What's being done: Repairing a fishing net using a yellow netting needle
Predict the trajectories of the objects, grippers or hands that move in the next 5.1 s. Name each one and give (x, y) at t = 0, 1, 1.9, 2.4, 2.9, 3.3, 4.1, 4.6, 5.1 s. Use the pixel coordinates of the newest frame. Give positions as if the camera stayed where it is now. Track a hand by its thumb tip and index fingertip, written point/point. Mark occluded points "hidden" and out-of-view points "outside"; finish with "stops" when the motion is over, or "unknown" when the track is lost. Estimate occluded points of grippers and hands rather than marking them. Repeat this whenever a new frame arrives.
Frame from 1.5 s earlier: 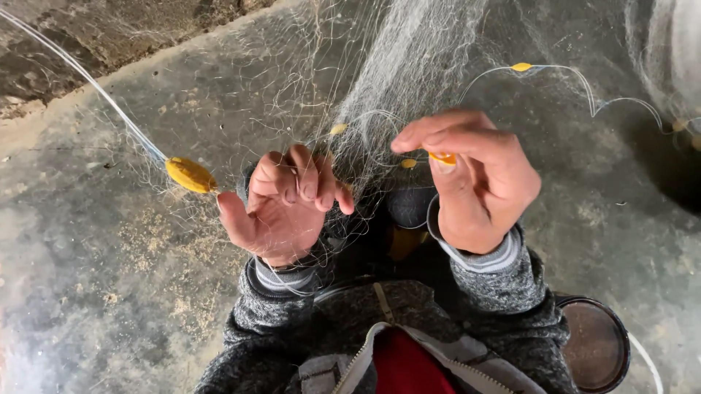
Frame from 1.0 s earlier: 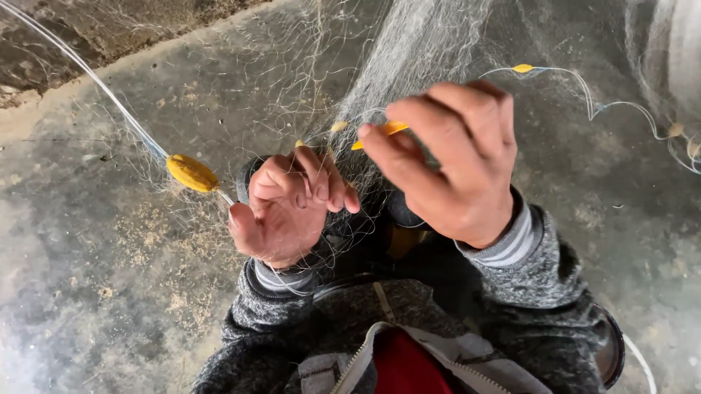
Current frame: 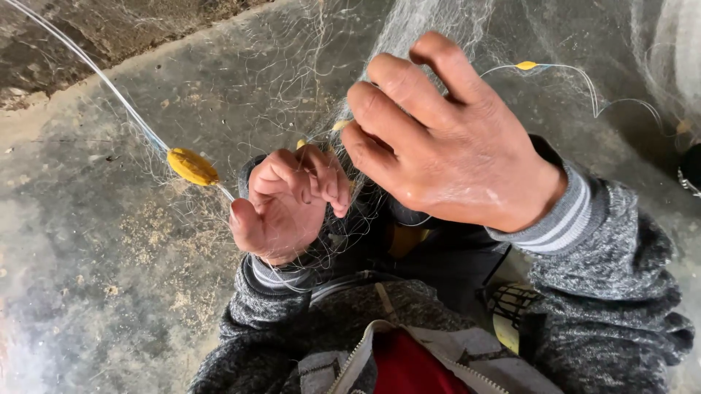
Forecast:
yellow netting needle: hidden (365, 139) (363, 179) (532, 212) (411, 126) (397, 141) (416, 166) (432, 159) (403, 147)
white fishing net with yellow floats: (337, 123) (329, 126) (338, 122) (362, 118) (361, 115) (358, 112) (367, 115) (375, 114) (377, 112)
left hand: (240, 206)/(305, 201) (221, 199)/(292, 194) (193, 170)/(273, 186) (221, 192)/(299, 191) (201, 174)/(282, 182) (209, 176)/(285, 167) (191, 170)/(269, 179) (213, 173)/(288, 185) (219, 174)/(294, 182)
right hand: (362, 112)/(365, 118) (358, 126)/(352, 144) (343, 191)/(337, 194) (507, 218)/(484, 196) (415, 139)/(409, 148) (356, 150)/(346, 122) (381, 172)/(380, 176) (403, 159)/(397, 161) (412, 154)/(405, 121)

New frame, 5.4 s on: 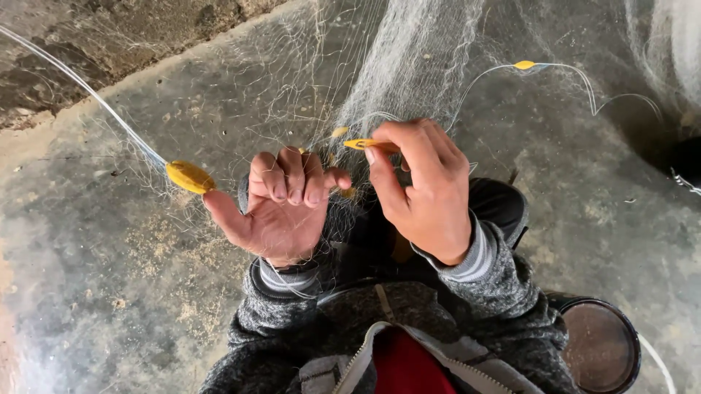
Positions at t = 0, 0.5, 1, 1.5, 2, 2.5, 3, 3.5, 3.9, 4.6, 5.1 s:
yellow netting needle: (370, 144) (364, 152) (366, 142) (348, 158) (348, 156) (326, 219) (403, 131) (334, 186) (307, 221) (347, 158) (351, 157)
white fishing net with yellow floats: (355, 123) (355, 124) (356, 124) (351, 125) (349, 125) (360, 123) (371, 119) (378, 110) (371, 121) (363, 123) (361, 119)
left hand: (206, 195)/(279, 201) (208, 202)/(281, 202) (210, 204)/(283, 204) (202, 194)/(276, 201) (216, 193)/(283, 195) (218, 186)/(280, 191) (192, 175)/(266, 164) (234, 171)/(285, 168) (219, 173)/(279, 179) (198, 178)/(261, 161) (207, 187)/(275, 181)
right hand: (376, 149)/(376, 140) (374, 154)/(375, 152) (372, 144)/(375, 138) (360, 154)/(358, 151) (350, 158)/(337, 156) (319, 249)/(324, 240) (423, 130)/(419, 124) (346, 170)/(326, 171) (304, 221)/(301, 215) (357, 166)/(348, 149) (357, 158)/(342, 148)

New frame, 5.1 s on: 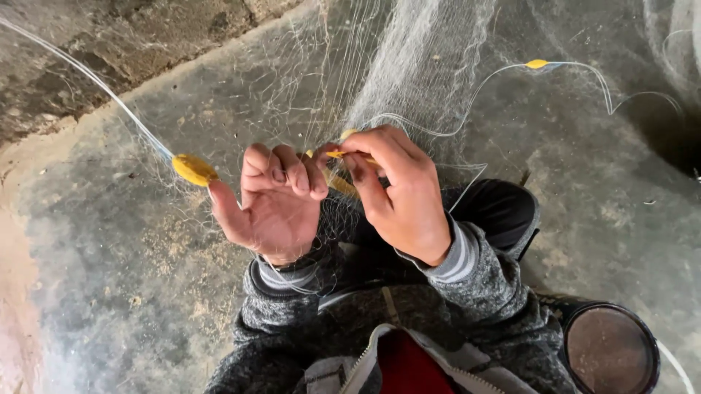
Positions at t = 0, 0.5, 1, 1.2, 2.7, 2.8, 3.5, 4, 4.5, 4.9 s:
yellow netting needle: (353, 158) (362, 164) (370, 194) (358, 198) (393, 193) (391, 192) (442, 195) (407, 230) (416, 250) (419, 264)
white fishing net with yellow floats: (361, 120) (363, 120) (358, 125) (356, 125) (354, 139) (351, 141) (349, 147) (353, 152) stops
left hand: (212, 187)/(277, 181) (221, 173)/(273, 160) (222, 180)/(288, 178) (225, 182)/(294, 184) (205, 178)/(266, 200) (206, 189)/(267, 208) (199, 209)/(271, 222) (199, 217)/(274, 227) (210, 236)/(287, 237) (204, 241)/(281, 246)
right hand: (359, 158)/(344, 149) (356, 163)/(353, 146) (369, 213)/(369, 206) (348, 224)/(358, 215) (411, 165)/(391, 173) (396, 177)/(381, 166) (460, 179)/(440, 167) (411, 216)/(392, 204) (419, 236)/(401, 229) (424, 258)/(407, 246)

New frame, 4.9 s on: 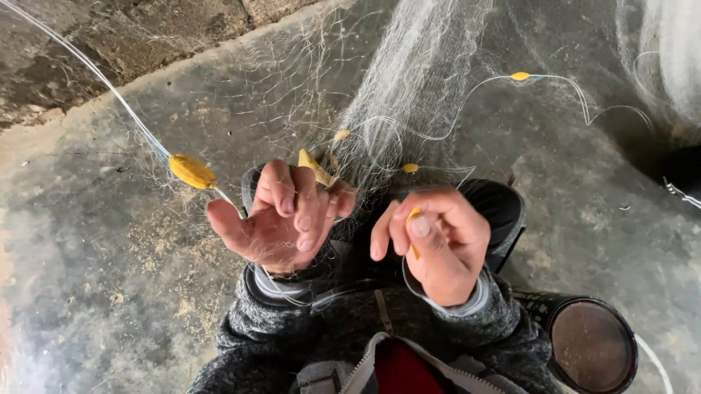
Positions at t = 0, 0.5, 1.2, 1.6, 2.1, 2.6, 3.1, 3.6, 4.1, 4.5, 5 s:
yellow netting needle: (413, 232) (403, 237) (403, 189) (419, 181) (444, 161) (394, 160) (409, 171) (417, 167) (417, 167) (415, 160) (414, 147)
white fishing net with yellow floats: (357, 129) (360, 128) (360, 129) (364, 126) (359, 127) (353, 123) (363, 123) (360, 121) (353, 119) (342, 117) (346, 106)
left hand: (210, 207)/(284, 213) (227, 210)/(301, 211) (234, 199)/(296, 204) (224, 201)/(288, 203) (193, 202)/(270, 205) (181, 198)/(264, 201) (181, 184)/(253, 189) (198, 179)/(254, 187) (193, 179)/(237, 185) (250, 151)/(304, 105) (269, 121)/(287, 118)
right hand: (417, 224)/(402, 217) (405, 229)/(388, 221) (402, 165)/(387, 172) (420, 160)/(406, 161) (449, 150)/(435, 146) (360, 164)/(359, 176) (374, 170)/(373, 178) (382, 167)/(381, 171) (384, 165)/(384, 166) (389, 165)/(380, 135) (391, 150)/(379, 142)

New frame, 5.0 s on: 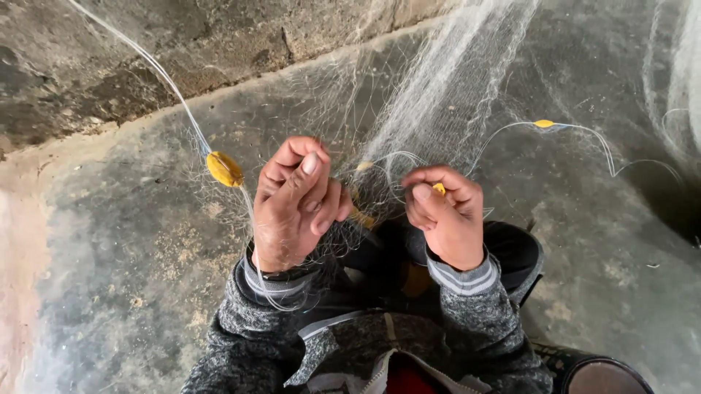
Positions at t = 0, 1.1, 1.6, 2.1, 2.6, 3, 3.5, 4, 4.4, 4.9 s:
yellow netting needle: (439, 189) (428, 160) (438, 172) (420, 194) (439, 203) (429, 255) (384, 140) (336, 76) (279, 87) (319, 166)
white fishing net with yellow floats: (381, 149) (371, 138) (368, 143) (364, 147) (361, 147) (354, 150) (354, 149) (337, 154) (335, 187) (332, 129)
left hand: (315, 158)/(330, 157) (292, 150)/(304, 148) (299, 176)/(306, 177) (295, 184)/(303, 184) (317, 181)/(297, 185) (323, 171)/(299, 180) (324, 161)/(328, 149) (292, 158)/(307, 138) (298, 159)/(282, 156) (281, 159)/(299, 154)
right hand: (417, 190)/(407, 182) (413, 164)/(404, 167) (425, 176)/(411, 177) (407, 198)/(395, 195) (440, 215)/(419, 213) (431, 271)/(411, 249) (391, 151)/(378, 139) (341, 92)/(333, 94) (264, 93)/(247, 87) (319, 173)/(307, 194)

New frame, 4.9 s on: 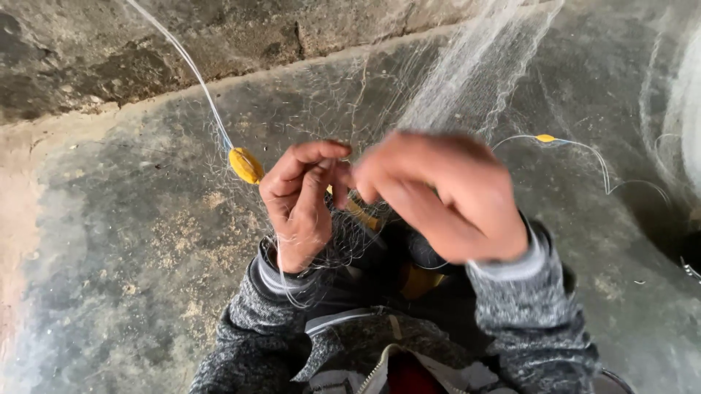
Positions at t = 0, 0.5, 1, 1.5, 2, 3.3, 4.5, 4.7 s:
yellow netting needle: (389, 167) (407, 231) (437, 126) (391, 167) (388, 164) (453, 186) (423, 158) (495, 166)
white fishing net with yellow floats: (378, 129) (394, 151) (393, 152) (395, 140) (391, 134) (413, 144) stops
left hand: (324, 155)/(343, 152) (337, 172)/(366, 180) (349, 171)/(350, 169) (347, 159)/(348, 157) (359, 166)/(360, 159) (397, 175)/(398, 175) (389, 166)/(385, 160) (388, 168)/(387, 165)
right hand: (381, 173)/(364, 193) (421, 234)/(392, 227) (451, 117)/(432, 112) (404, 170)/(394, 149) (388, 169)/(391, 152) (463, 191)/(471, 185) (442, 154)/(438, 149) (503, 158)/(488, 153)

